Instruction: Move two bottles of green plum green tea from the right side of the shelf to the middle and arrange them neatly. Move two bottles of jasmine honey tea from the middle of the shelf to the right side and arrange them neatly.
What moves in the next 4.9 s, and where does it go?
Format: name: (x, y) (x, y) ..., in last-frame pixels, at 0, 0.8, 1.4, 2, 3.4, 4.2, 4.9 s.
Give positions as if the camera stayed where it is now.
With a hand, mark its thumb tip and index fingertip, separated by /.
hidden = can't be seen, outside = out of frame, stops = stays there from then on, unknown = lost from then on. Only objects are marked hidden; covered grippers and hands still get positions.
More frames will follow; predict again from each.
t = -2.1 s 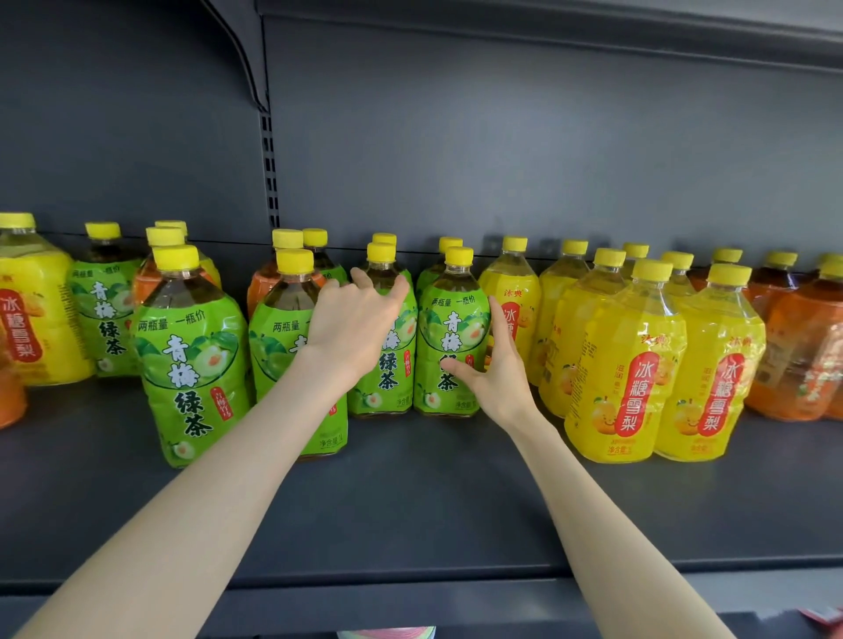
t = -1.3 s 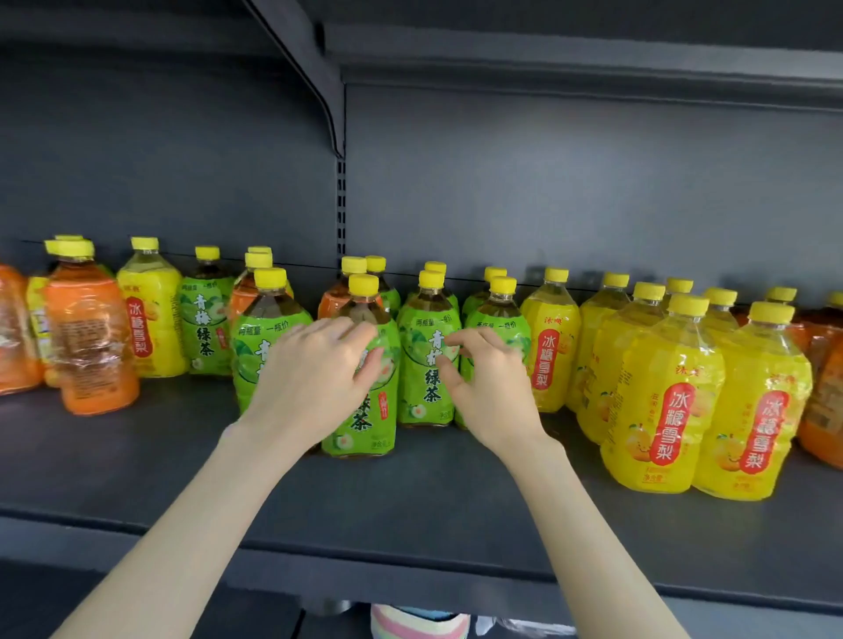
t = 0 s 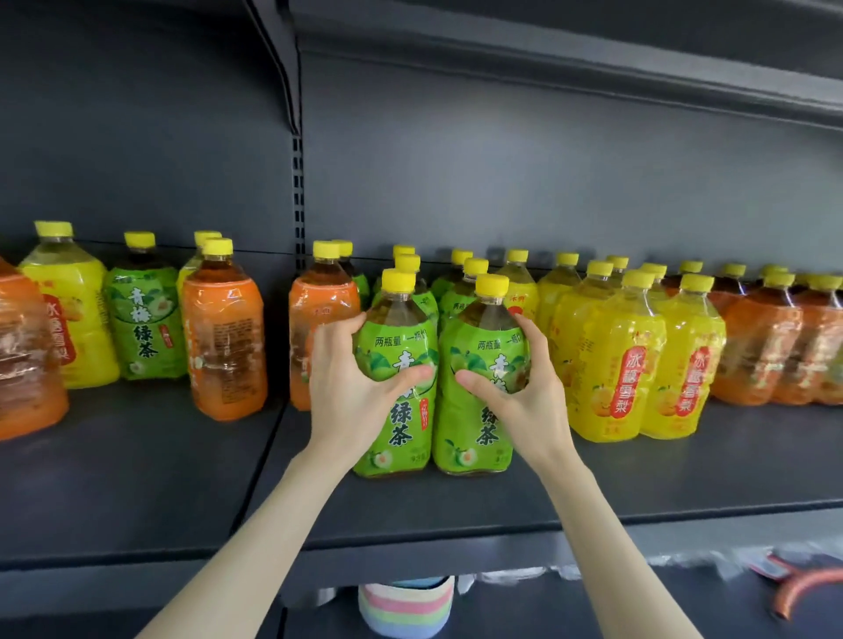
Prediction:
green plum green tea bottle: (395, 382) (411, 364) (410, 363) (430, 359) stops
green plum green tea bottle: (479, 381) (486, 364) (482, 362) (493, 367) stops
orange jasmine honey tea bottle: (224, 336) (224, 336) (224, 336) (224, 336) (149, 329) (141, 336) outside
orange jasmine honey tea bottle: (320, 327) (320, 327) (320, 327) (320, 327) (260, 329) (246, 340) (470, 622)
left hand: (435, 369)/(371, 310) (446, 393)/(395, 343) (440, 391)/(399, 348) (342, 418)/(337, 413) (209, 348)/(193, 326) (201, 345)/(198, 325) (252, 517)/(314, 437)
right hand: (457, 371)/(514, 307) (458, 396)/(499, 348) (462, 395)/(499, 351) (450, 415)/(453, 396) (276, 346)/(333, 329) (258, 347)/(311, 332) (496, 538)/(510, 454)

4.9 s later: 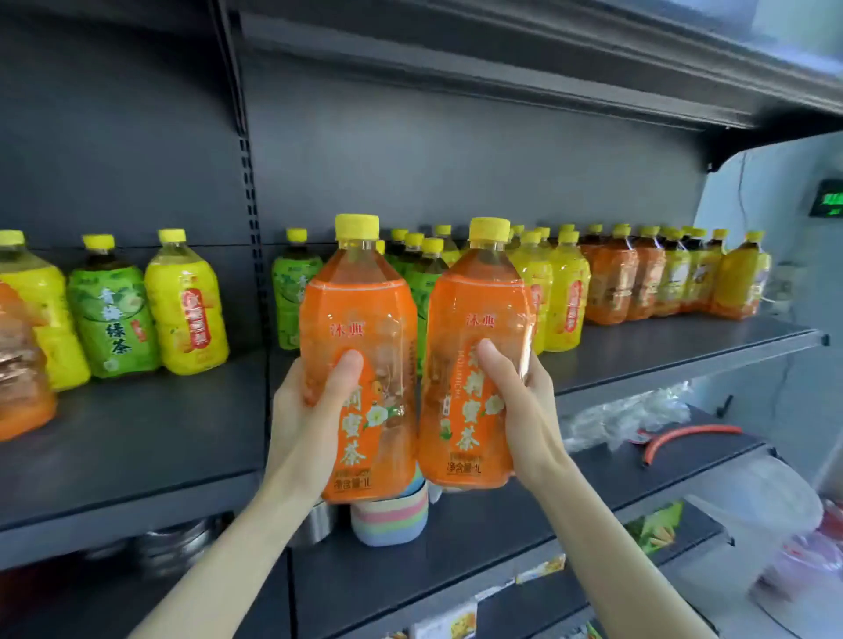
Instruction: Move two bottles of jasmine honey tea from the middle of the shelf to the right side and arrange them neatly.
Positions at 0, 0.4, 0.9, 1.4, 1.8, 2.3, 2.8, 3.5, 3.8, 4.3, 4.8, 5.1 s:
orange jasmine honey tea bottle: (358, 369) (749, 413) (768, 316) (715, 284) (679, 284) (632, 280) (617, 275) (648, 259) stops
orange jasmine honey tea bottle: (477, 362) (839, 422) (832, 330) (741, 287) (683, 287) (674, 283) (670, 283) (668, 284) (647, 287) (628, 287) stops
left hand: (355, 358)/(357, 337) (742, 402)/(695, 385) (763, 306)/(733, 306) (713, 272)/(666, 276) (667, 283)/(635, 280) (620, 279)/(591, 272) (604, 273)/(575, 267) (642, 287)/(613, 281) (658, 306)/(609, 283) (645, 304)/(607, 284) (640, 304)/(605, 285) (637, 306)/(605, 287)
right hand: (477, 353)/(473, 335) outside/(808, 391) outside/(817, 317) (752, 279)/(726, 276) (688, 283)/(666, 275) (681, 278)/(660, 275) (679, 281)/(657, 273) (677, 284)/(660, 270) (654, 284)/(643, 271) (636, 299)/(625, 283) stops

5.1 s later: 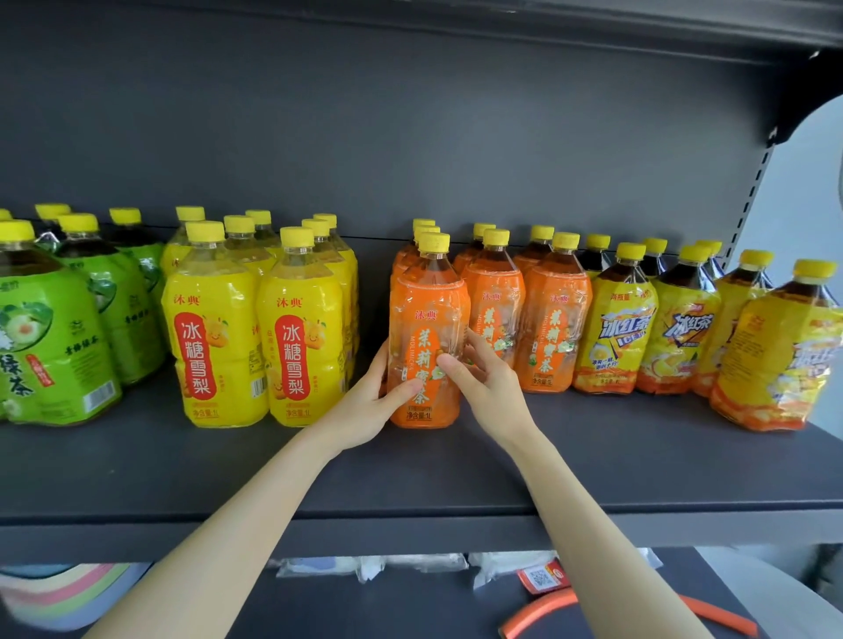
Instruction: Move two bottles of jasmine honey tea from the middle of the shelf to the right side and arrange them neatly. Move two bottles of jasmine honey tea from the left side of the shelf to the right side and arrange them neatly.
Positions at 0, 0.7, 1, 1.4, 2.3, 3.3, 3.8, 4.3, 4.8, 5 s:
left hand: (427, 375)/(409, 331) (132, 373)/(145, 349) outside outside outside outside outside unknown
right hand: (441, 355)/(459, 324) (268, 351)/(287, 327) outside outside outside outside outside unknown

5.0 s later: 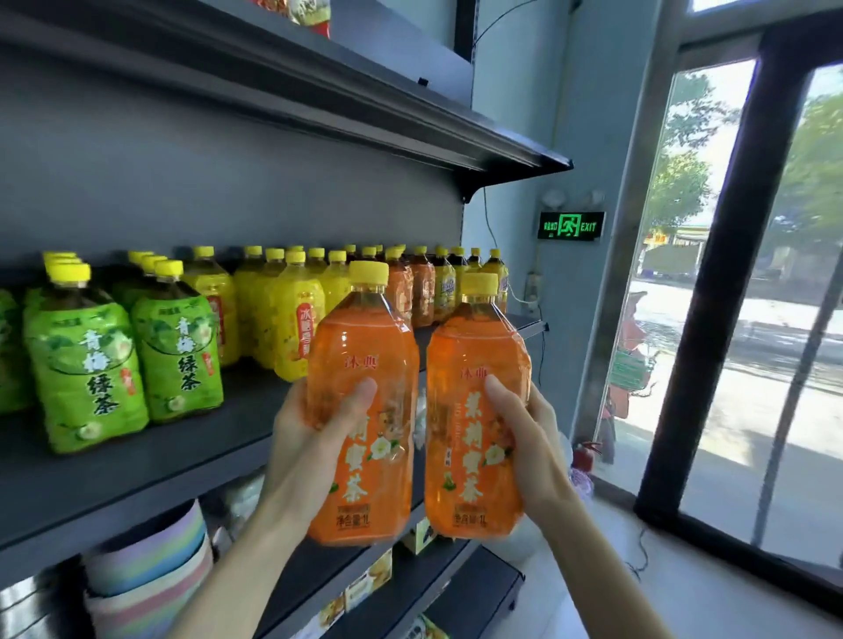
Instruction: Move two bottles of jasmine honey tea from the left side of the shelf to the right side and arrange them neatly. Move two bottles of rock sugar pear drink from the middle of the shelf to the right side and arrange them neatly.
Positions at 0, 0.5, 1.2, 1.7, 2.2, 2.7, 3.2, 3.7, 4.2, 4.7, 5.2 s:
orange jasmine honey tea bottle: (362, 411) (471, 319) (449, 296) (441, 298) (432, 297) (425, 295) stops
orange jasmine honey tea bottle: (477, 414) (529, 327) (473, 294) (461, 294) (453, 294) (448, 292) stops
left hand: (369, 390)/(355, 359) (483, 303)/(463, 293) (461, 286)/(437, 280) (460, 297)/(421, 294) (445, 313)/(418, 304) (434, 325)/(420, 297) (432, 324)/(418, 299) (418, 310)/(376, 305) (418, 313)/(378, 306) (440, 309)/(431, 313) (380, 382)/(347, 392)
right hand: (486, 391)/(472, 376) (534, 308)/(525, 311) (480, 281)/(471, 280) (468, 288)/(461, 281) (464, 302)/(459, 289) (455, 303)/(456, 285) (449, 304)/(453, 286) (440, 312)/(456, 281) (440, 313)/(456, 282) (457, 307)/(451, 305) (373, 370)/(361, 362)

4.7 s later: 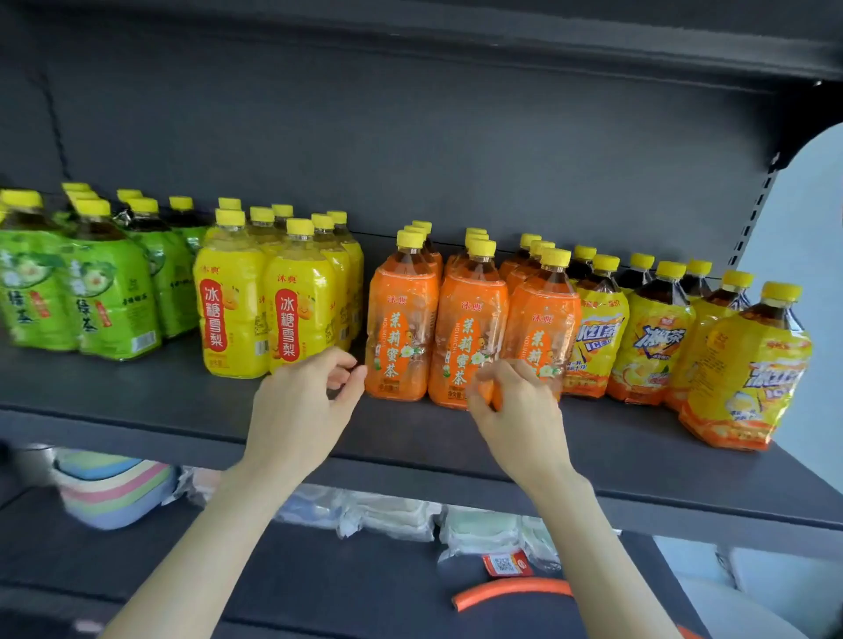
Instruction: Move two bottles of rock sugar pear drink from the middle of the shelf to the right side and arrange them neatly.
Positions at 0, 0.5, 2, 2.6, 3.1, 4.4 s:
left hand: (367, 364)/(358, 365) outside outside outside outside outside
right hand: (470, 379)/(477, 370) outside/(2, 384) outside outside/(7, 200) outside outside

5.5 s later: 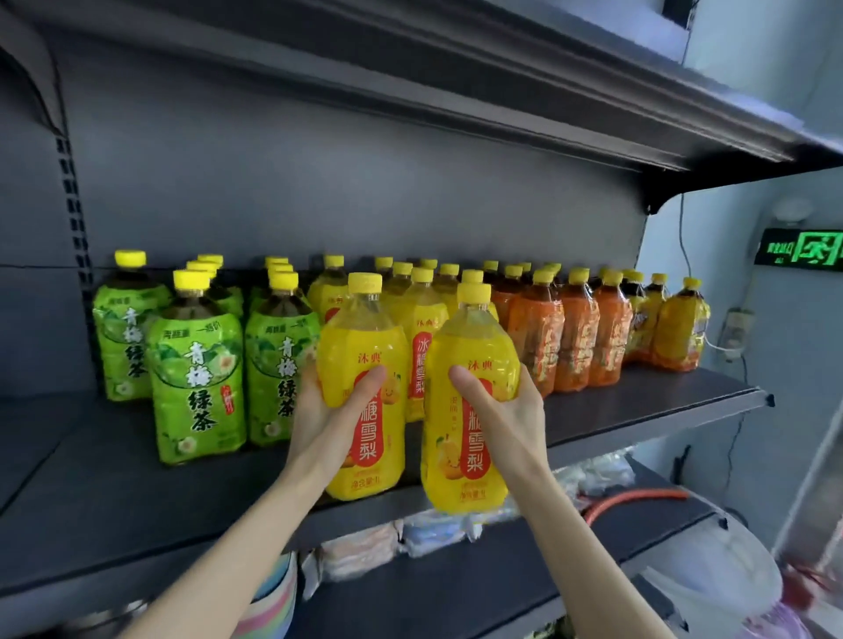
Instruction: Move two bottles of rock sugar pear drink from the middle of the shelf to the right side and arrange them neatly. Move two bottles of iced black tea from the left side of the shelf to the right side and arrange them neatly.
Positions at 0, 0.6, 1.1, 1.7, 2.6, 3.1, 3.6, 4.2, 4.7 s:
yellow rock sugar pear drink bottle: (362, 394) (389, 372) (377, 359) (350, 299) (350, 299) (350, 299) (350, 299) (350, 299) hidden
yellow rock sugar pear drink bottle: (470, 406) (455, 377) (454, 377) (385, 383) (362, 358) stops
left hand: (380, 366)/(354, 341) (394, 385)/(344, 329) (374, 374)/(338, 342) (388, 424)/(350, 361) (365, 390)/(328, 369) (366, 407)/(350, 336) (367, 418)/(355, 334) (225, 374)/(213, 364) outside
right hand: (449, 370)/(471, 353) (450, 358)/(478, 330) (444, 357)/(472, 334) (391, 376)/(398, 344) (373, 367)/(394, 321) (396, 373)/(426, 314) (404, 384)/(424, 320) (296, 363)/(296, 348) outside

